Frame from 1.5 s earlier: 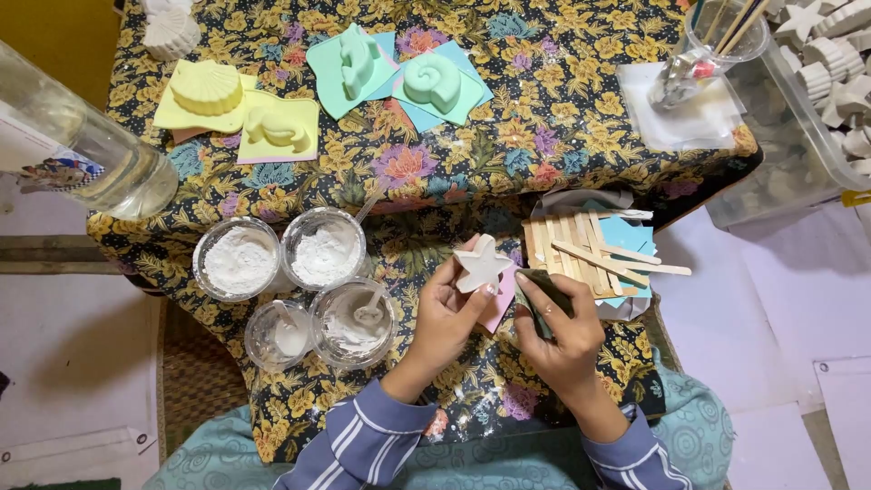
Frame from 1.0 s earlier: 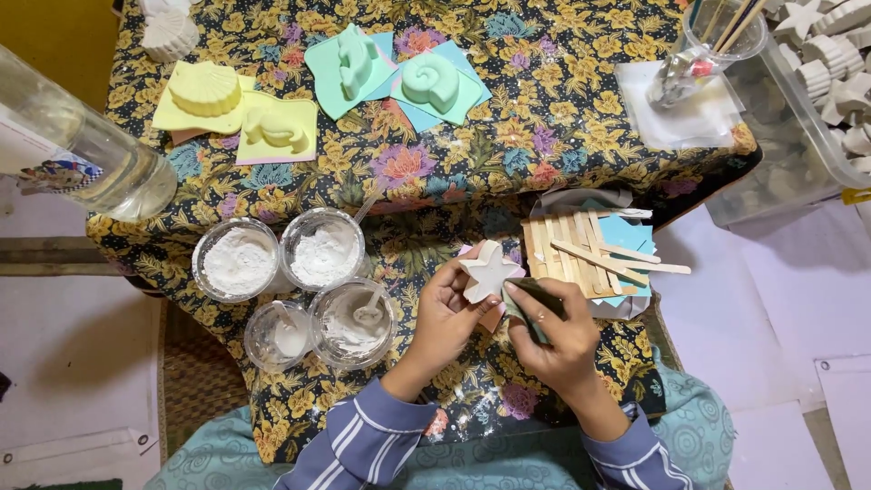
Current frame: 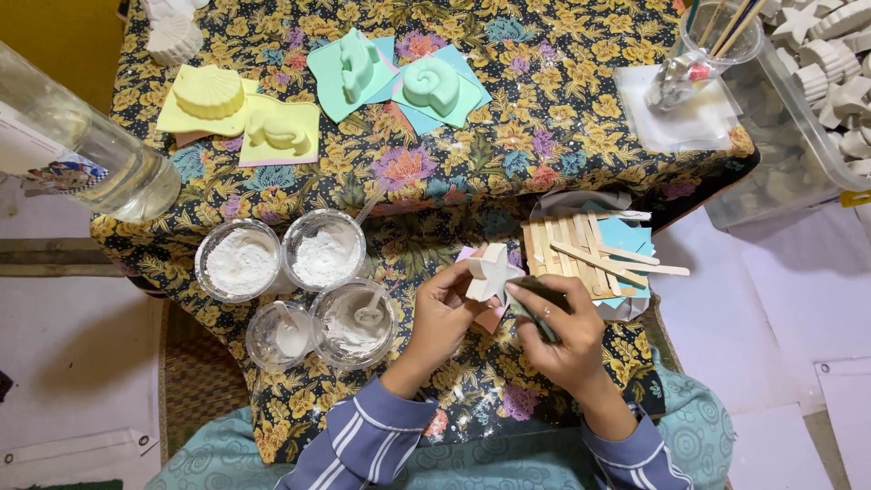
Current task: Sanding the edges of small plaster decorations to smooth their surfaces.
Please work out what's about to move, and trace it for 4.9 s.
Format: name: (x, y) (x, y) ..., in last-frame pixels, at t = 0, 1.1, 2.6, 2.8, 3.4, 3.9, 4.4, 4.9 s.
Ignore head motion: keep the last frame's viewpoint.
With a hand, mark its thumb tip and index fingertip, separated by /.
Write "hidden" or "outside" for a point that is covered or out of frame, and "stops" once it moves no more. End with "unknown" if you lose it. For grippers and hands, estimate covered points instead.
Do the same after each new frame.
dark green sandpaper piece: (538, 305) (534, 306) (551, 287) (555, 294) (541, 305) (542, 305) (544, 302) (546, 297)
left hand: (497, 301)/(485, 266) (491, 287)/(476, 250) (485, 289)/(471, 239) (469, 280)/(471, 257) (463, 281)/(492, 277) stops
right hand: (525, 307)/(511, 290) (524, 315)/(505, 293) (535, 293)/(526, 267) (544, 301)/(534, 278) (531, 320)/(516, 303) (537, 324)/(516, 305) (535, 313)/(518, 292) (535, 308)/(520, 286)

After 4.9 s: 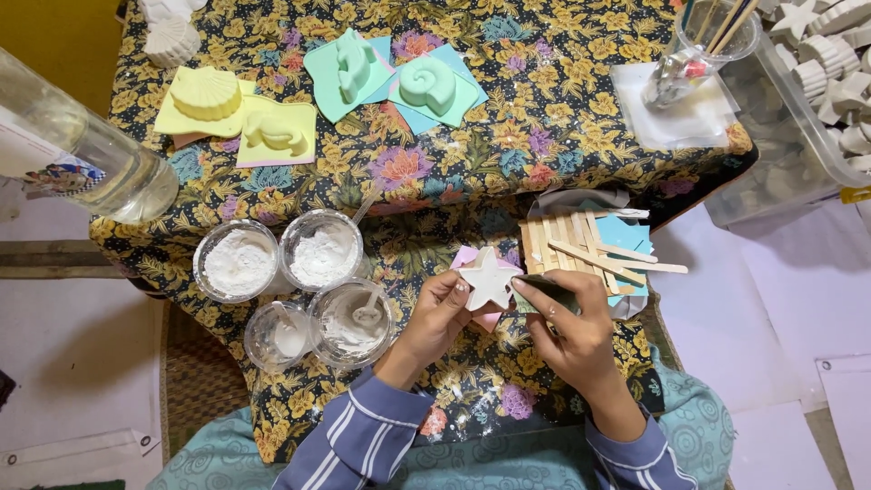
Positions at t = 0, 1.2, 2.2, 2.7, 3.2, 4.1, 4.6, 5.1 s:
white plaster star: (489, 280) (490, 284) (489, 283) (501, 293) (503, 292) (500, 297) stops
dark green sandpaper piece: (543, 295) (554, 292) (551, 296) (550, 293) (557, 286) (547, 300) (550, 293) (568, 284)
left hand: (461, 280)/(488, 279) (468, 288)/(489, 272) (466, 288)/(491, 272) (504, 313)/(501, 269) (501, 313)/(500, 269) (488, 290)/(506, 279) stops
right hand: (532, 307)/(517, 285) (543, 302)/(531, 279) (539, 305)/(527, 284) (539, 302)/(529, 281) (545, 295)/(535, 271) (533, 314)/(524, 292) (539, 303)/(529, 279) (556, 289)/(549, 265)

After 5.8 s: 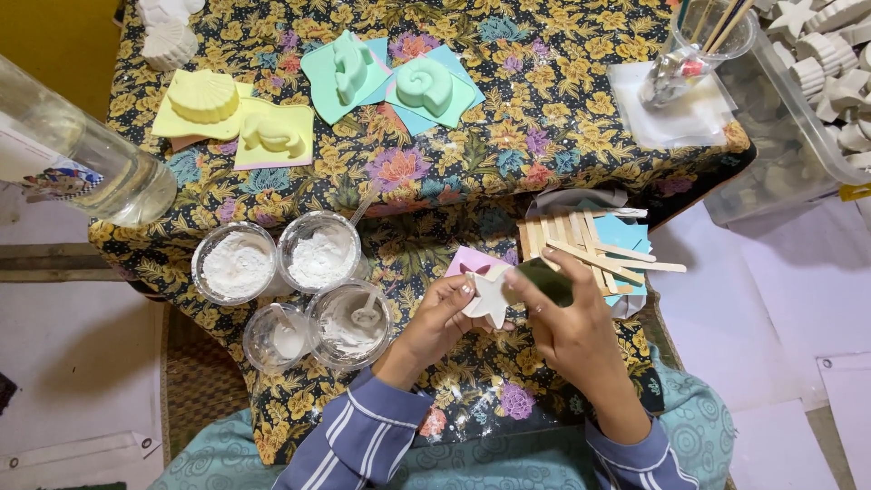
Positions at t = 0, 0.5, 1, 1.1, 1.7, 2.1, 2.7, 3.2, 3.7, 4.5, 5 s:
white plaster star: (489, 295) (477, 272) (478, 283) (480, 283) (478, 275) (467, 261) (482, 268) stops
dark green sandpaper piece: (542, 283) (529, 286) (537, 283) (545, 276) (559, 282) (542, 297) (532, 304) (536, 299) (533, 298) (546, 288) (553, 279)
left hand: (468, 282)/(491, 297) (454, 280)/(477, 257) (451, 287)/(480, 265) (451, 286)/(482, 263) (481, 300)/(469, 248) (481, 287)/(458, 239) (487, 293)/(468, 237) (493, 297)/(476, 239) stops
right hand: (538, 300)/(506, 273) (528, 306)/(490, 285) (532, 303)/(499, 276) (537, 294)/(510, 259) (547, 293)/(560, 255) (526, 313)/(513, 285) (515, 319)/(501, 293) (522, 312)/(506, 284) (518, 311)/(504, 286) (530, 300)/(518, 274) (537, 294)/(521, 266)

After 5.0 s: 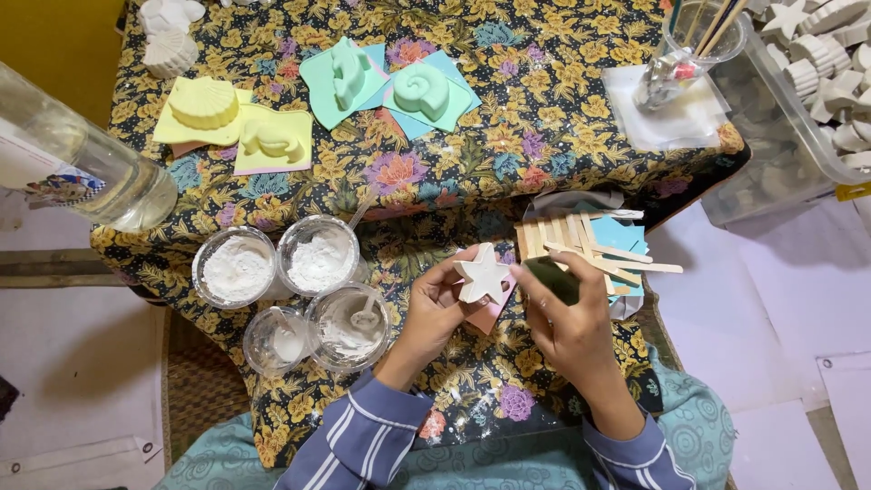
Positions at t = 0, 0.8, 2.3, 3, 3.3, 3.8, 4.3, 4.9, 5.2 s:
dark green sandpaper piece: (550, 280) (545, 279) (546, 277) (529, 297) (531, 293) (531, 299) (525, 304) (531, 294) (531, 292)
left hand: (486, 299)/(471, 246) (481, 302)/(469, 249) (463, 273)/(471, 250) (485, 299)/(473, 242) (484, 299)/(477, 252) (484, 305)/(478, 256) (486, 303)/(477, 264) (488, 306)/(480, 255) (486, 304)/(476, 254)
right hand: (534, 296)/(518, 268) (529, 296)/(510, 263) (528, 294)/(514, 252) (520, 305)/(506, 280) (522, 307)/(508, 283) (522, 316)/(507, 292) (514, 319)/(504, 292) (516, 308)/(504, 282) (517, 307)/(503, 280)

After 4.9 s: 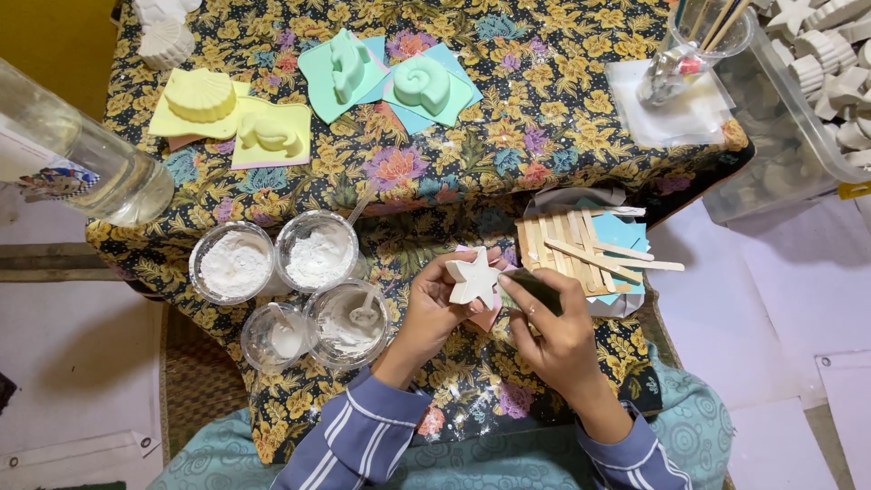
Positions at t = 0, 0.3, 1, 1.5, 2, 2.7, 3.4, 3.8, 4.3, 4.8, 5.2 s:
white plaster star: (475, 279) (474, 278) (472, 279) (466, 273) (467, 275) (475, 274) (471, 262) (481, 268) (468, 260) (468, 271) (468, 269)
dark green sandpaper piece: (531, 293) (531, 290) (528, 293) (522, 288) (532, 281) (540, 275) (526, 282) (551, 280) (538, 290) (524, 295) (525, 296)
left hand: (488, 305)/(479, 252) (486, 302)/(476, 252) (481, 304)/(475, 252) (469, 301)/(466, 242) (465, 301)/(469, 244) (468, 292)/(472, 246) (474, 281)/(471, 239) (444, 268)/(473, 244) (461, 274)/(461, 223) (469, 288)/(469, 239) (463, 291)/(465, 234)
right hand: (516, 306)/(504, 280) (517, 306)/(503, 278) (515, 308)/(501, 283) (513, 307)/(486, 279) (520, 299)/(495, 264) (528, 293)/(503, 257) (520, 305)/(486, 273) (539, 299)/(525, 255) (525, 305)/(512, 280) (509, 311)/(499, 285) (510, 310)/(501, 284)

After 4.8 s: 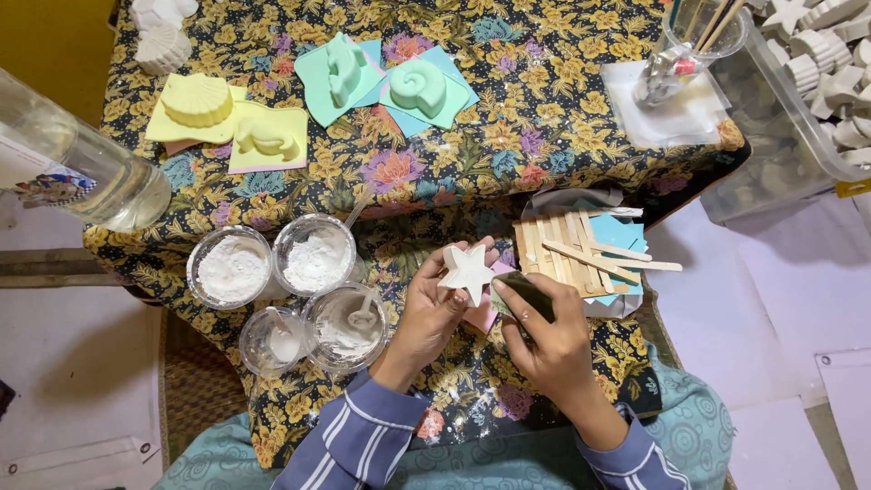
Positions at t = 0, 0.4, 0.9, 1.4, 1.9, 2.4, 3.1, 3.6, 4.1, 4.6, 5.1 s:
dark green sandpaper piece: (523, 297) (524, 297) (529, 292) (535, 293) (529, 296) (535, 286) (535, 287) (534, 290) (530, 293) (539, 285) (538, 283)
left hand: (467, 290)/(467, 240) (462, 293)/(464, 236) (460, 294)/(462, 234) (466, 295)/(473, 242) (469, 296)/(480, 243) (463, 295)/(474, 249) (474, 292)/(477, 262) (463, 285)/(475, 260) (462, 285)/(477, 260) (452, 283)/(471, 258) (453, 289)/(471, 266)
right hand: (508, 312)/(498, 286) (509, 312)/(500, 285) (513, 308)/(504, 279) (519, 307)/(510, 279) (516, 311)/(504, 285) (525, 300)/(509, 275) (524, 299)/(505, 277) (523, 302)/(505, 277) (518, 305)/(501, 280) (526, 299)/(491, 287) (532, 294)/(488, 278)

